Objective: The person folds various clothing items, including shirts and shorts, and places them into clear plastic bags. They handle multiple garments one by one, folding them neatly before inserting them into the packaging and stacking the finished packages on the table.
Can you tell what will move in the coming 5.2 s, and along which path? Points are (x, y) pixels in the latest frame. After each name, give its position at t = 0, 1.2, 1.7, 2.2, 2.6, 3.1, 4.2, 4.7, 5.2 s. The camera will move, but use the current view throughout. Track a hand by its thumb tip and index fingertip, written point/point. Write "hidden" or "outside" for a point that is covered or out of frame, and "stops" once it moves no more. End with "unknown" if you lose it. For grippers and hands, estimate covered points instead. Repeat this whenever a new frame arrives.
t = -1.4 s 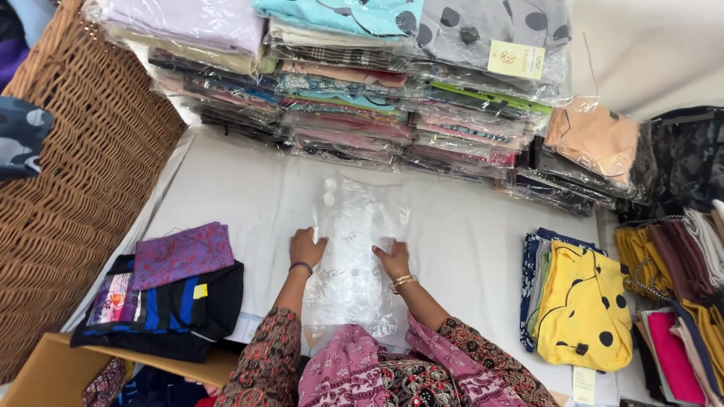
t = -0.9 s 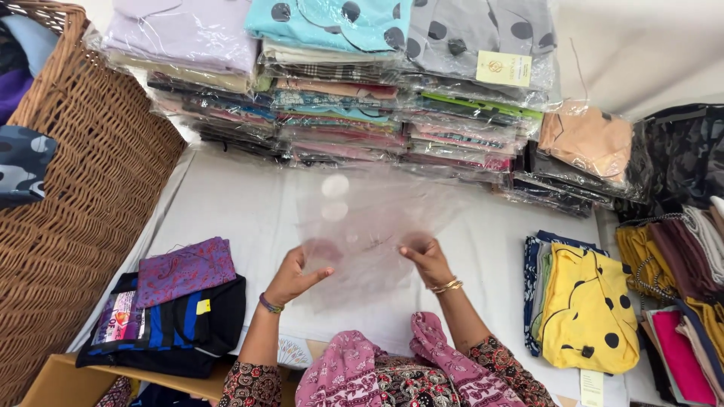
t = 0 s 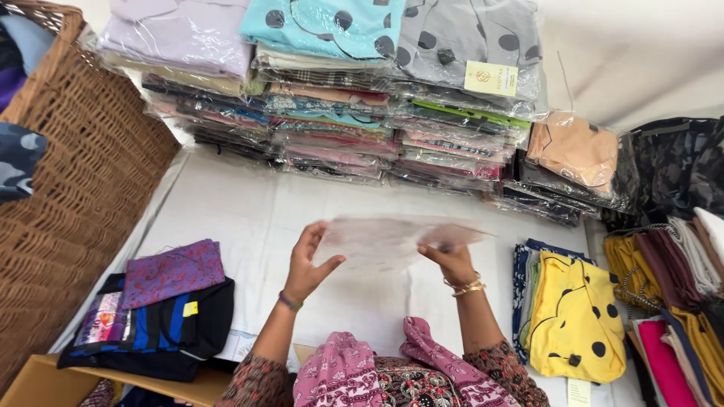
stack of clear plastic bags: (396, 240) (386, 266) (384, 262) (481, 276) stops
blue and black striped scarf: (138, 321) (139, 333) (142, 330) (145, 328) (99, 339) (382, 264) (409, 262) (429, 280) (472, 262)
left hand: (347, 260)/(331, 227) (152, 324)/(118, 364) (172, 330)/(148, 362) (149, 322)/(133, 325) (129, 325)/(91, 323) (356, 267)/(347, 249) (394, 297)/(377, 273) (387, 231)/(381, 208) (388, 268)/(380, 236)
right hand: (421, 252)/(424, 241) (426, 243)/(452, 225) (401, 280)/(408, 259) (388, 289)/(385, 275) (396, 278)/(393, 269) (420, 249)/(391, 254) (411, 269)/(411, 257) (420, 299)/(420, 295) (449, 281)/(446, 281)

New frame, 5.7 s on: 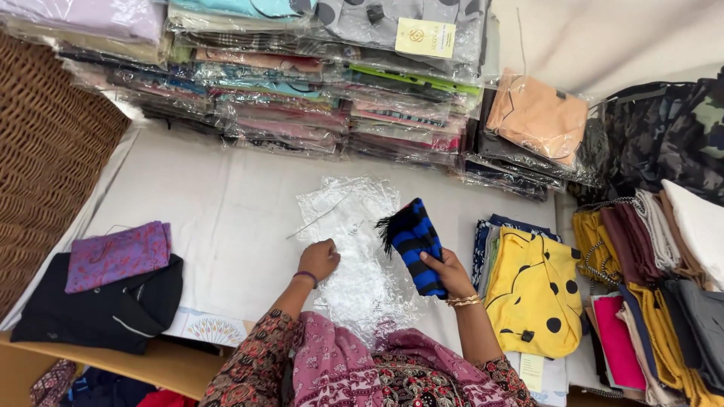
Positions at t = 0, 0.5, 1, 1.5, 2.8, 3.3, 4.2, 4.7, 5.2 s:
blue and black striped scarf: (419, 246) (437, 254) (392, 280) (385, 255) (346, 247) (357, 246) (347, 236) (353, 236) (344, 226)
clear plastic bag: (337, 243) (296, 246) (330, 235) (339, 236) (348, 251) (360, 249) (350, 238) (353, 238) (344, 231)
left hand: (339, 256)/(333, 248) (303, 274)/(289, 259) (339, 259)/(347, 246) (367, 270)/(391, 247) (379, 303)/(396, 273) (314, 246)/(285, 230) (289, 241)/(282, 224) (342, 272)/(336, 236) (320, 285)/(335, 265)
right hand: (423, 255)/(419, 255) (438, 257)/(434, 258) (400, 292)/(397, 283) (401, 283)/(394, 277) (366, 247)/(361, 235) (379, 260)/(373, 238) (366, 275)/(357, 251) (410, 273)/(408, 244) (431, 260)/(422, 253)

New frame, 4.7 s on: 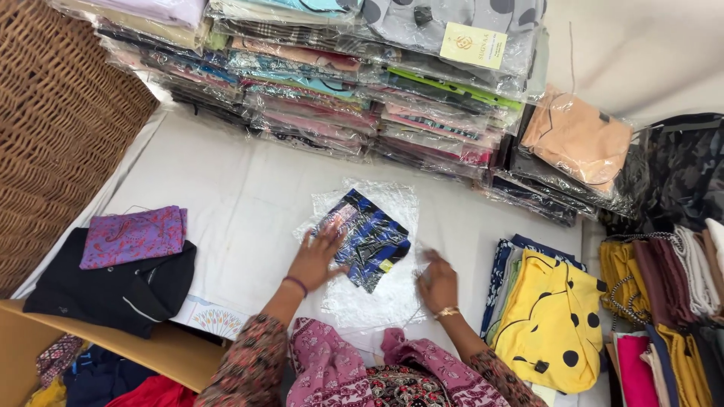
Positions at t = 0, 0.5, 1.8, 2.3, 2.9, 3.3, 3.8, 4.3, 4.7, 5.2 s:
blue and black striped scarf: (364, 239) (356, 227) (346, 227) (356, 259) (407, 257) (635, 122) (575, 126) stops
clear plastic bag: (364, 241) (355, 232) (344, 227) (356, 256) (407, 259) (636, 117) (575, 124) stops
purple patterned cloth: (134, 236) (134, 236) (134, 236) (134, 236) (134, 236) (134, 236) (134, 236) (130, 236) (137, 198) (143, 190)
black collared shirt: (111, 285) (111, 285) (111, 285) (111, 285) (111, 285) (111, 285) (111, 285) (111, 285) (111, 285) (110, 268)
left hand: (349, 274)/(346, 236) (326, 284)/(343, 265) (318, 250)/(300, 233) (318, 225)/(315, 222) (308, 236)/(310, 241) (310, 242)/(313, 245) (299, 246)/(294, 241) (126, 246)/(111, 263) (116, 199)/(102, 191) (186, 238)/(149, 221)
right hand: (418, 281)/(419, 251) (441, 270)/(433, 262) (377, 257)/(368, 244) (399, 214)/(400, 195) (439, 240)/(438, 240) (645, 165)/(635, 158) (580, 162)/(569, 159) (463, 258)/(460, 253) (435, 257)/(432, 252) (405, 254)/(402, 250)

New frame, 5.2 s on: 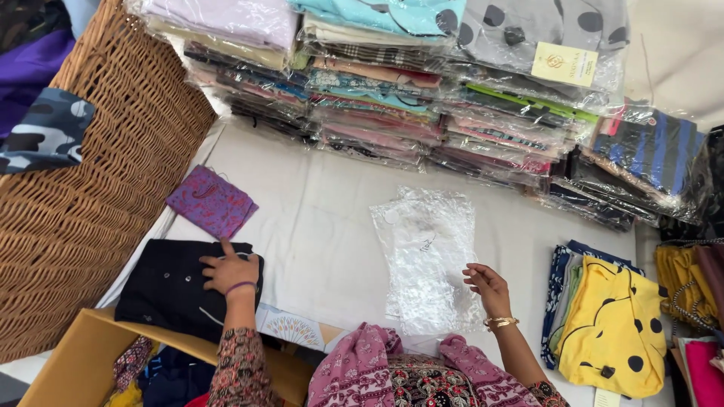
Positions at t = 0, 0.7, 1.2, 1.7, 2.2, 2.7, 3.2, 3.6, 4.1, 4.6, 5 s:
black collared shirt: (187, 285) (175, 301) (400, 246) (419, 256) (466, 244) (514, 249) (497, 259) (496, 265) (463, 306) (462, 303) (460, 299)
clear plastic bag: hidden hidden hidden hidden (407, 257) (383, 242) (352, 232) (367, 230) (389, 236) (405, 246) (415, 259)
left hand: (254, 254)/(219, 238) (186, 282)/(172, 281) (363, 254)/(348, 252) (400, 274)/(389, 264) (402, 239)/(396, 223) (404, 260)/(397, 229) (356, 277)/(349, 279) (389, 272)/(389, 263) (415, 273)/(422, 263) (432, 278)/(438, 268) (459, 282)/(468, 262)
right hand: (474, 271)/(469, 266) (467, 283)/(462, 275) (468, 252)/(436, 254) (430, 267)/(444, 247) (470, 274)/(472, 268) (531, 295)/(531, 282) (525, 300)/(524, 290) (530, 309)/(525, 298) (504, 326)/(497, 319) (496, 320)/(489, 313) (496, 322)/(487, 316)

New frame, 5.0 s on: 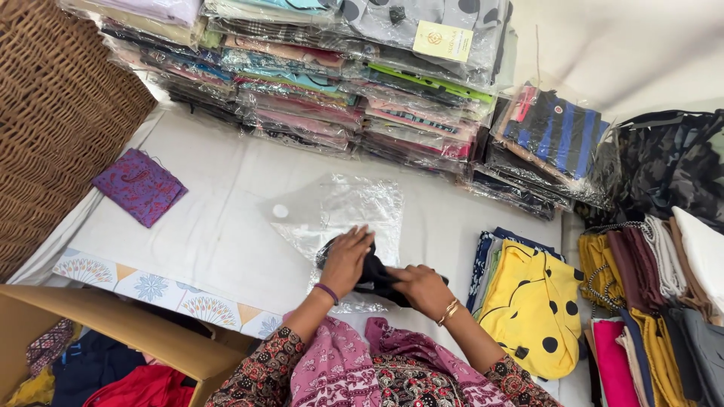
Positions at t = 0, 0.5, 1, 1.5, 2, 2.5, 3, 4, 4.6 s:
black collared shirt: (373, 271) (359, 265) (349, 255) (350, 244) (350, 247) (350, 243) (350, 248) (345, 254) (337, 199)
clear plastic bag: (320, 228) (310, 236) (316, 230) (320, 220) (318, 215) (323, 213) (335, 208) (338, 219) (338, 211)
left hand: (363, 251)/(372, 232) (370, 258)/(377, 238) (365, 257)/(374, 237) (362, 269)/(361, 233) (309, 225)/(290, 213) (296, 228)/(270, 206) (346, 267)/(348, 249) (304, 264)/(305, 243) (277, 197)/(283, 188)
right hand: (404, 293)/(396, 287) (394, 285)/(388, 280) (378, 284)/(375, 280) (380, 265)/(376, 247) (332, 264)/(338, 232) (342, 258)/(345, 230) (353, 257)/(363, 225) (386, 250)/(385, 255) (397, 188)/(392, 196)

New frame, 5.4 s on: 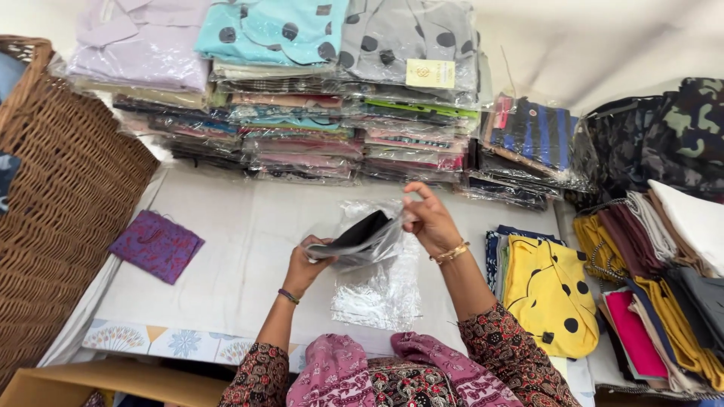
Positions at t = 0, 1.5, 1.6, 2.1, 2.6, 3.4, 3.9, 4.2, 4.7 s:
black collared shirt: (353, 237) (368, 240) (370, 240) (370, 233) (406, 276) (537, 119) stops
clear plastic bag: (364, 240) (369, 243) (371, 243) (376, 234) (406, 278) (534, 116) stops
left hand: (338, 258)/(326, 241) (336, 281)/(338, 285) (337, 277)/(339, 285) (339, 250)/(332, 236) (347, 230)/(354, 220) (349, 276)/(332, 269) (351, 271)/(335, 259) (346, 262)/(341, 265) (355, 265)/(347, 256)
right hand: (411, 198)/(412, 193) (405, 267)/(408, 263) (409, 266)/(412, 263) (406, 270)/(407, 254) (431, 271)/(430, 265) (571, 145)/(563, 146) (595, 152)/(578, 156) (540, 232)/(554, 224) (555, 274)/(559, 271)

